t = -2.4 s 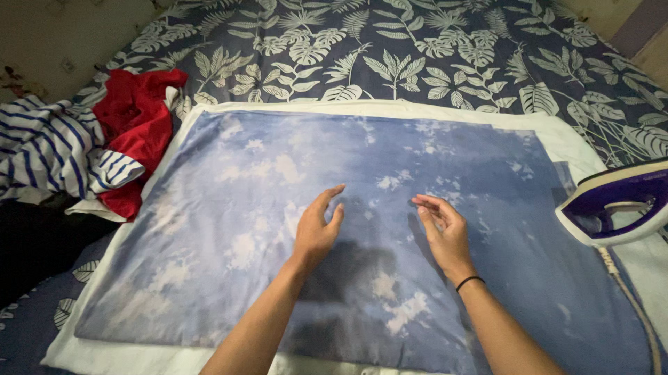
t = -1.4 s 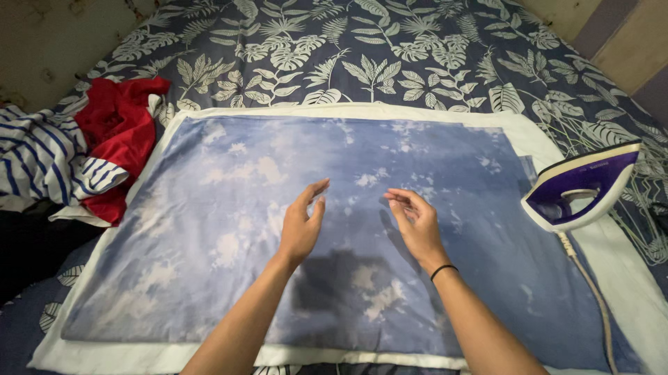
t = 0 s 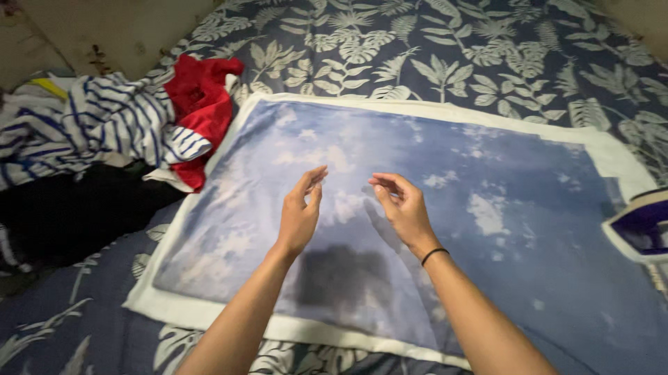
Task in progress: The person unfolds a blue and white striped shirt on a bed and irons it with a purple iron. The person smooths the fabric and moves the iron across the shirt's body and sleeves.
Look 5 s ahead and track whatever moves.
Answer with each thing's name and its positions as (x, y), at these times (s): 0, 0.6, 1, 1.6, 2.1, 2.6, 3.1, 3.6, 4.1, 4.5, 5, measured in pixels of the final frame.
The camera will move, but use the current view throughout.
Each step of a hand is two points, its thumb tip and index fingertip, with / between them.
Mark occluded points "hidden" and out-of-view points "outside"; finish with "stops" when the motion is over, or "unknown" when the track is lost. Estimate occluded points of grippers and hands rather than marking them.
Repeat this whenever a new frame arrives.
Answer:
blue and white striped shirt: (99, 127) (99, 127) (80, 129) (61, 94) (382, 69) (400, 170) (407, 192) (437, 188) (460, 206) (452, 198) (452, 213)
left hand: (319, 185)/(324, 167) (181, 161)/(181, 145) (136, 135)/(137, 130) (98, 38)/(92, 22) (314, 14)/outside (362, 220)/(354, 178) (329, 198)/(300, 168) (395, 173)/(402, 166) (398, 242)/(390, 217) (344, 154)/(340, 149) (423, 189)/(419, 194)
right hand: (376, 188)/(373, 177) (239, 165)/(234, 150) (219, 169)/(211, 153) (225, 159)/(221, 139) (308, 98)/(310, 94) (458, 139)/(428, 128) (460, 181)/(441, 186) (405, 216)/(406, 195) (510, 160)/(492, 166) (563, 202)/(561, 199) (499, 184)/(479, 195)

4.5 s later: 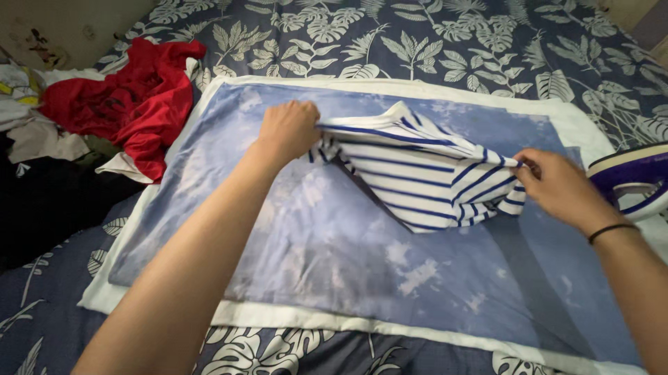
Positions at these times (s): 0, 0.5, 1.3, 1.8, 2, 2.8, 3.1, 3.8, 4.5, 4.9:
blue and white striped shirt: (417, 172) (419, 184) (429, 157) (453, 136) (446, 145) (427, 167) (433, 167) (398, 194) (406, 71) (396, 98)
left hand: (312, 132)/(308, 127) (388, 163)/(386, 170) (373, 144)/(372, 135) (374, 155)/(368, 132) (354, 163)/(356, 142) (336, 132)/(335, 129) (311, 123)/(313, 123) (266, 140)/(272, 136) (246, 58)/(259, 54) (252, 46)/(254, 53)
right hand: (518, 171)/(517, 169) (455, 152)/(437, 165) (552, 22)/(512, 37) (639, 39)/(605, 44) (666, 58)/(645, 46) outside/(652, 74) outside/(650, 97) (588, 119)/(571, 117) (598, 124)/(581, 122) (605, 46)/(587, 46)

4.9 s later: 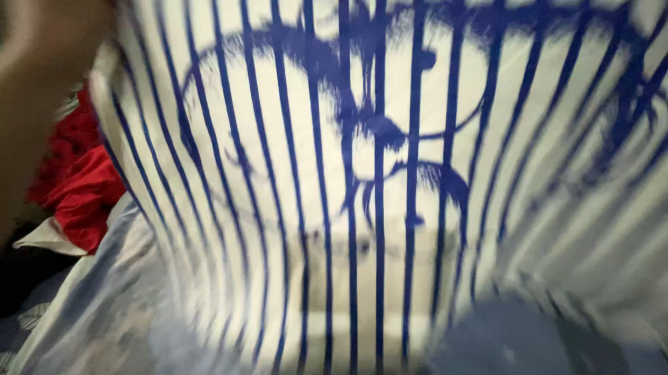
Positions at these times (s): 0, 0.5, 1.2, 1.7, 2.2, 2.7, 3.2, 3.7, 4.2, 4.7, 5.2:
blue and white striped shirt: (355, 167) (340, 8) (363, 155) (363, 157) (355, 167) (362, 163) (360, 167) (361, 178) (367, 177) stops
left hand: (190, 126)/(194, 131) (178, 92)/(192, 96) (210, 220)/(210, 209) (205, 214)/(195, 201) (192, 227)/(178, 213) (414, 254)/(412, 242) (474, 278)/(463, 236) (460, 289)/(452, 251) (526, 335)/(530, 307) (480, 297)/(477, 275) (478, 297)/(477, 284)
right hand: (610, 50)/(586, 51) outside (542, 228)/(531, 227) (554, 218)/(538, 210) (546, 263)/(534, 263) (549, 175)/(542, 164) (531, 190)/(582, 164) (555, 262)/(574, 238) (548, 247)/(547, 228) (506, 273)/(506, 238) (557, 312)/(570, 272)

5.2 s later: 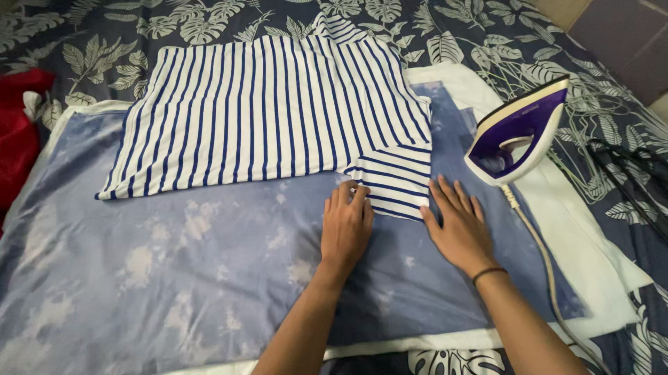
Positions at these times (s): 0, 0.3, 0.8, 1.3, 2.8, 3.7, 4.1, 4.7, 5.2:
purple and white iron: (518, 133) (518, 133) (518, 133) (518, 133) (410, 188) (418, 202) (422, 216) (414, 204) (416, 202)
left hand: (367, 202)/(366, 192) (367, 202)/(366, 190) (359, 206)/(365, 188) (408, 231)/(408, 202) (359, 194)/(359, 167) (359, 200)/(357, 174) (360, 200)/(354, 175) stops
right hand: (424, 210)/(435, 181) (432, 217)/(441, 190) (420, 221)/(413, 212) (519, 156)/(556, 147) (392, 156)/(405, 149) (398, 170)/(406, 164) (397, 189)/(401, 178) (390, 175)/(401, 167) (400, 198)/(415, 176)

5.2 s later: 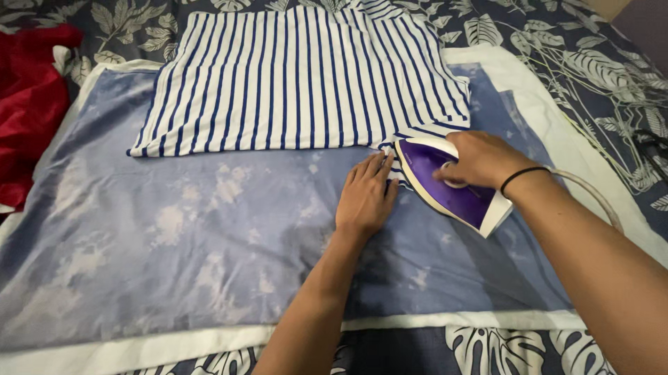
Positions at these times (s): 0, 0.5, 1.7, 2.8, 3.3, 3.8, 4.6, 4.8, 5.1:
purple and white iron: (451, 182) (456, 180) (452, 185) (457, 186) (448, 174) (447, 181) (456, 167) (470, 150) (469, 159)
left hand: (397, 181)/(389, 153) (399, 179)/(392, 152) (394, 169)/(398, 141) (397, 169)/(394, 141) stops
right hand: (435, 177)/(450, 156) (418, 142)/(422, 138) (426, 154)/(428, 150) (432, 154)/(434, 150) (432, 134)/(439, 140) (427, 142)/(436, 143) (434, 129)/(441, 132) (455, 110)/(462, 114) (448, 124)/(455, 121)

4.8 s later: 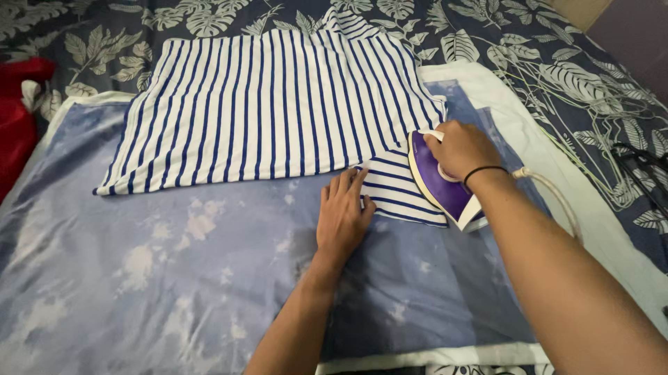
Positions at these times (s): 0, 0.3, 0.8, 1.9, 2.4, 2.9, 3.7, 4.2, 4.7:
purple and white iron: (443, 177) (443, 186) (440, 216) (426, 186) (409, 190) (439, 172) (438, 190) (445, 176) (426, 175)
left hand: (367, 199)/(363, 167) (368, 198)/(363, 168) (367, 199)/(364, 166) (367, 196)/(362, 166) (368, 196)/(364, 169) (368, 195)/(363, 169) (368, 198)/(365, 168) (356, 190)/(357, 165) (294, 185)/(297, 171)
right hand: (426, 137)/(434, 141) (421, 151)/(428, 147) (409, 187)/(411, 179) (402, 154)/(406, 154) (384, 158)/(397, 156) (419, 135)/(433, 143) (414, 152)/(430, 155) (418, 139)/(428, 140) (391, 147)/(403, 147)

